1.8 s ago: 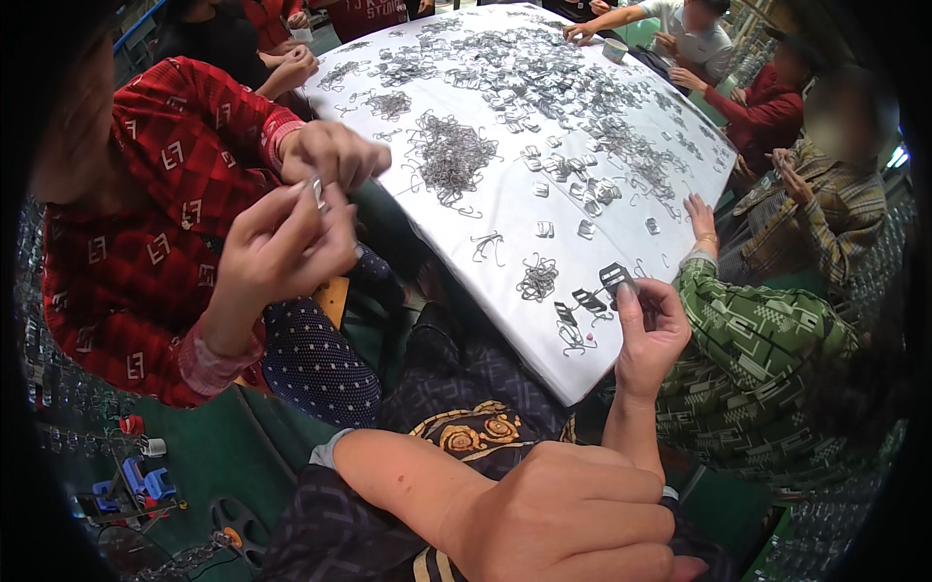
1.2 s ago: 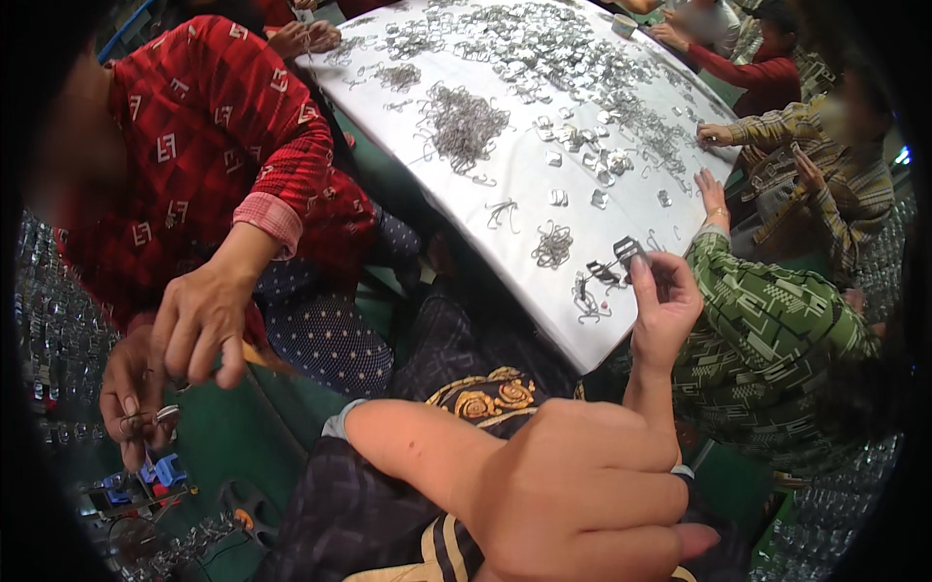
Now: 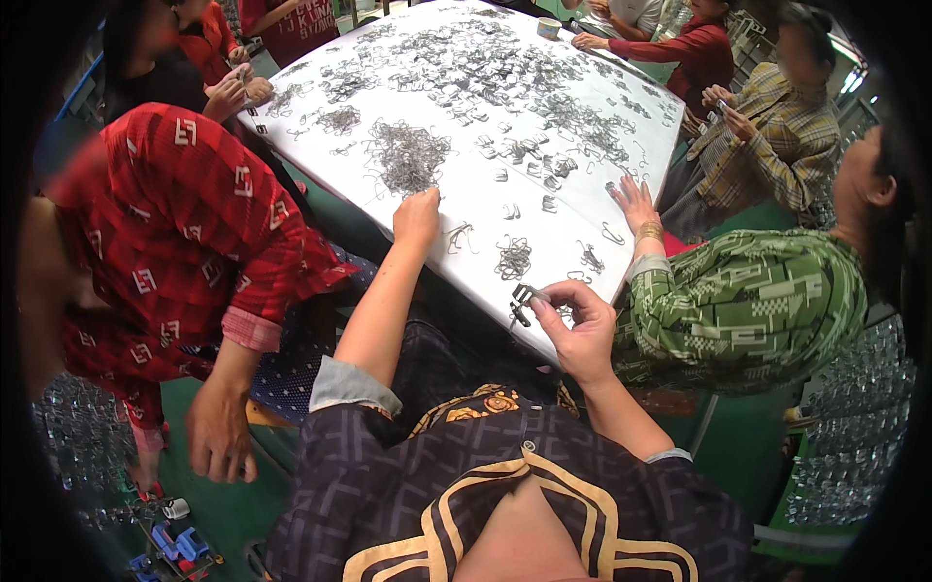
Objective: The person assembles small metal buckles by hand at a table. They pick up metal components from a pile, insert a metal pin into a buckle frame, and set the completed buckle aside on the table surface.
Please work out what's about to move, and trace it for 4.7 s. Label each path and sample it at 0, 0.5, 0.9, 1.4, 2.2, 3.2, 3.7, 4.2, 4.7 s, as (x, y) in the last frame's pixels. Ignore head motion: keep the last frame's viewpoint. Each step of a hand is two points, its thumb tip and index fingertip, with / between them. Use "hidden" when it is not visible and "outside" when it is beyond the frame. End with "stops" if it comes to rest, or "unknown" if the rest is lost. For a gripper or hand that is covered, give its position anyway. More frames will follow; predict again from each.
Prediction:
chain of metal buckles and hooks: (521, 301) (490, 272) (492, 284) (519, 276) (487, 306) (495, 333) (486, 316) (462, 292) (465, 289)
silver buckle frame: hidden hidden hidden hidden hidden hidden (494, 218) (460, 275) (464, 279)
left hand: (428, 207)/(431, 206) (431, 206)/(429, 204) (424, 199)/(422, 199) (455, 248)/(456, 248) (475, 296)/(478, 293) (484, 327)/(487, 324) (476, 314)/(477, 310) (458, 295)/(454, 291) (461, 300)/(458, 297)
right hand: (535, 304)/(538, 300) (505, 276)/(510, 271) (510, 283)/(516, 276) (528, 277)/(533, 274) (493, 314)/(498, 306) (501, 205)/(511, 196) (486, 225)/(488, 214) (466, 277)/(454, 263) (472, 284)/(460, 263)

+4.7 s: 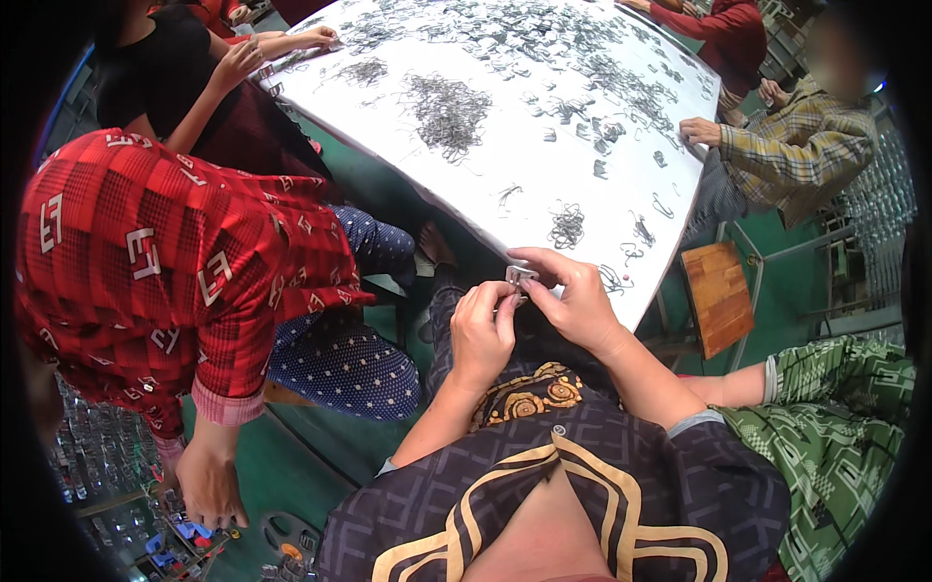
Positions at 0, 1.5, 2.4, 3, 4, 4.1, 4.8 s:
chain of metal buckles and hooks: (518, 287) (539, 327) (546, 334) (557, 323) (558, 292) (558, 290) (555, 307)
left hand: (512, 298)/(509, 294) (459, 176)/(463, 158) (448, 178)/(448, 176) (488, 191)/(482, 191) (544, 288)/(546, 279) (543, 287)/(547, 278) (542, 302)/(548, 295)
right hand: (529, 282)/(515, 255) (543, 331)/(538, 315) (547, 341)/(544, 325) (560, 325)/(558, 305) (556, 298)/(557, 266) (557, 298)/(557, 266) (578, 170)/(579, 168)

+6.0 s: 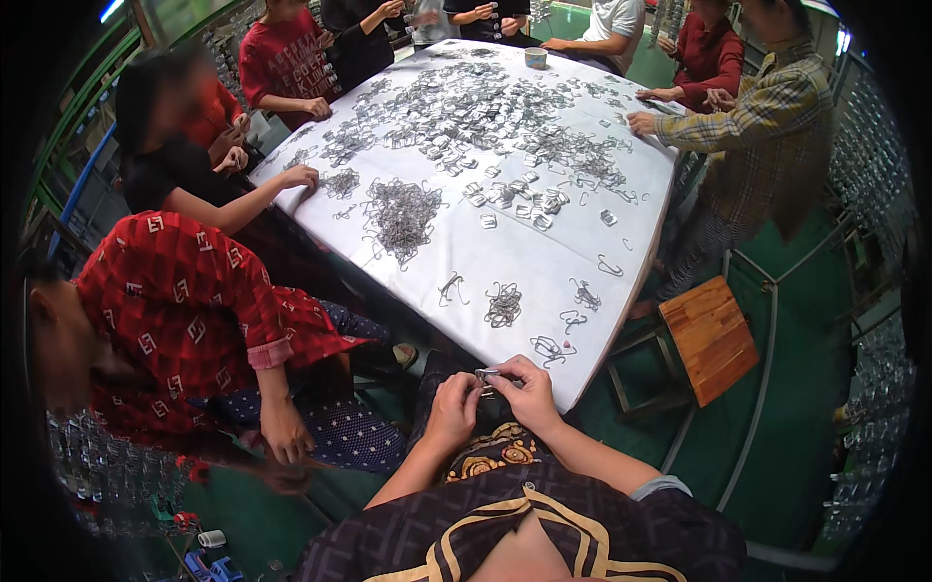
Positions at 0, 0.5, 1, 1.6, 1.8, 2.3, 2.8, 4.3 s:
left hand: (477, 392)/(473, 388) (419, 291)/(409, 277) (398, 225)/(397, 216) (430, 251)/(434, 247) (419, 259)/(423, 254) (418, 262)/(419, 262) (413, 268)/(413, 269) (478, 392)/(481, 386)
right hand: (491, 380)/(489, 374) (495, 383)/(495, 379) (499, 389)/(499, 385) (497, 386)/(496, 382) (497, 387)/(496, 382) (497, 390)/(496, 385) (496, 389)/(495, 383) (529, 292)/(534, 274)

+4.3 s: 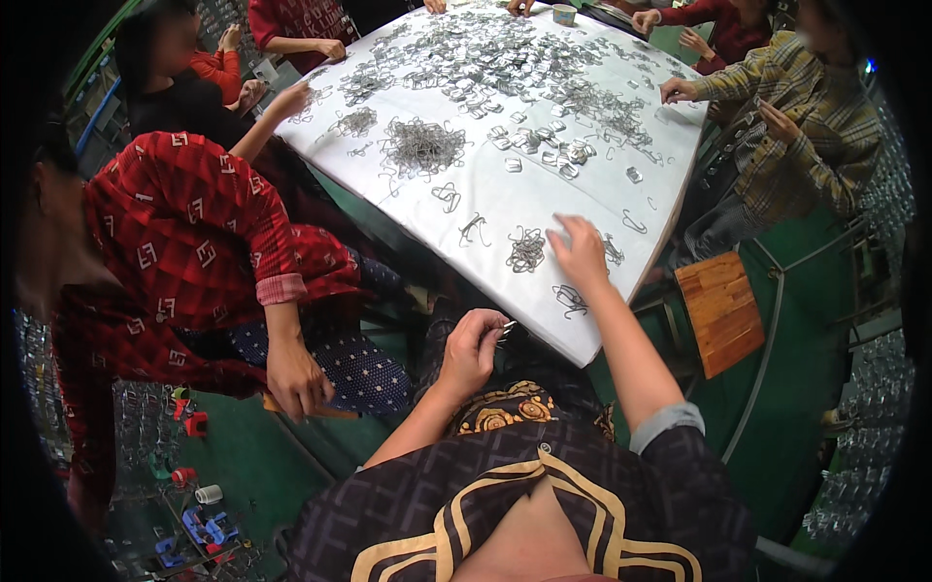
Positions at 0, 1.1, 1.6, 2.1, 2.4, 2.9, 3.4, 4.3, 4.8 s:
chain of metal buckles and hooks: (505, 329) (505, 304) (504, 303) (513, 304) (523, 316) (534, 329) (545, 348) (522, 347) (517, 350)
silver buckle frame: (513, 164) (502, 277) (499, 285) hidden hidden hidden hidden hidden hidden
left hand: (496, 330)/(500, 323) (494, 314)/(496, 305) (496, 317)/(495, 311) (447, 219)/(447, 218) (451, 206)/(453, 207) (444, 207)/(444, 206) (507, 301)/(505, 298) (512, 344)/(513, 337) (504, 349)/(506, 345)
right hand: (551, 234)/(557, 217) (507, 279)/(496, 264) (511, 292)/(498, 274) (527, 302)/(512, 281) (533, 315)/(523, 293) (544, 329)/(535, 308) (548, 344)/(543, 320) (533, 348)/(531, 315) (571, 181)/(587, 156)

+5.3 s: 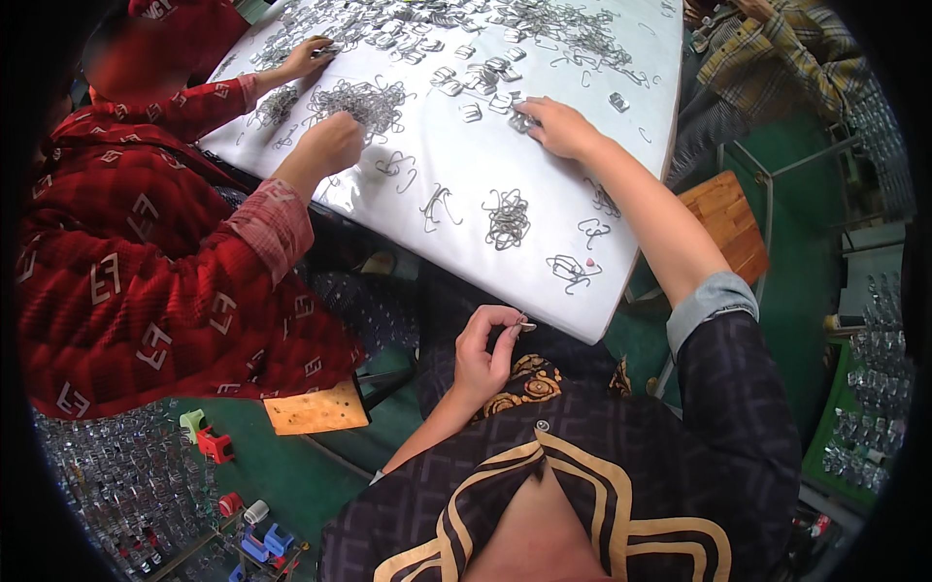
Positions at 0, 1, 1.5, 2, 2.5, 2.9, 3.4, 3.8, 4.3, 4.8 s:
chain of metal buckles and hooks: (526, 327) (530, 353) (517, 320) (506, 337) (514, 341) (517, 335) (504, 348) (503, 382) (509, 361) (496, 369)
small cluster of silver buckles: (523, 119) (532, 180) stops
left hand: (513, 328)/(512, 325) (516, 354)/(517, 350) (506, 322)/(502, 318) (445, 274)/(445, 265) (404, 183)/(405, 181) (455, 265)/(454, 260) (494, 339)/(494, 332) (488, 359)/(491, 351) (492, 360)/(496, 354) (480, 366)/(484, 360)
right hand: (531, 129)/(520, 106) (541, 208)/(527, 180) (524, 309)/(504, 286) (522, 327)/(502, 309) (527, 339)/(510, 318) (528, 330)/(517, 294) (513, 348)/(499, 306) (518, 394)/(509, 356) (548, 229)/(558, 198) (514, 193)/(522, 177)

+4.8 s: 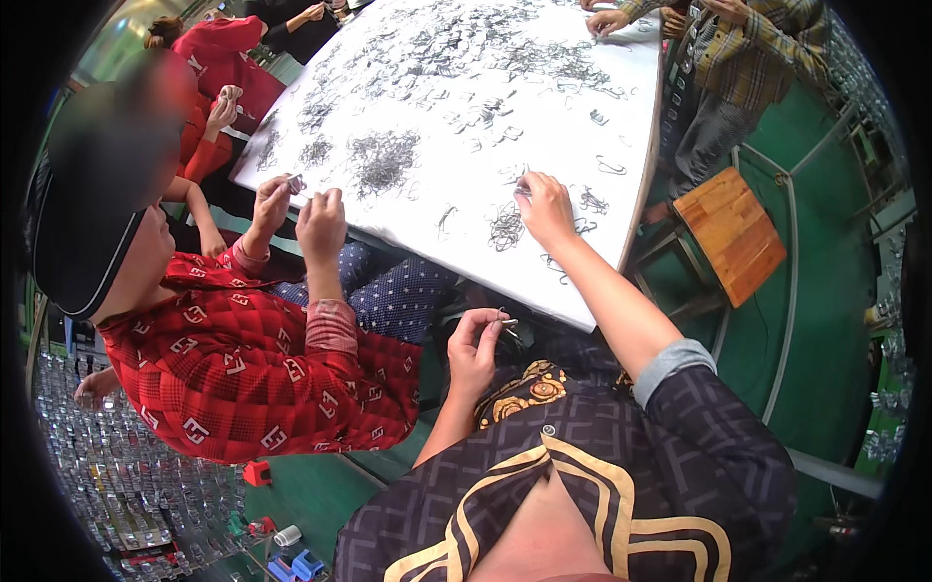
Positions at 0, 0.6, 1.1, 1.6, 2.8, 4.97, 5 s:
chain of metal buckles and hooks: (510, 326) (514, 313) (517, 320) (520, 316) (526, 324) (527, 304) (527, 304)
left hand: (497, 324)/(500, 319) (505, 316)/(505, 311) (509, 324)/(509, 319) (415, 216)/(412, 215) (412, 206)/(412, 207) (514, 304)/(513, 298) (514, 304)/(514, 298)
right hand: (517, 200)/(522, 187) (520, 309)/(526, 300) (524, 312)/(531, 307) (526, 321)/(534, 316) (532, 329)/(539, 324) (529, 308)/(535, 304) (529, 307)/(535, 304)

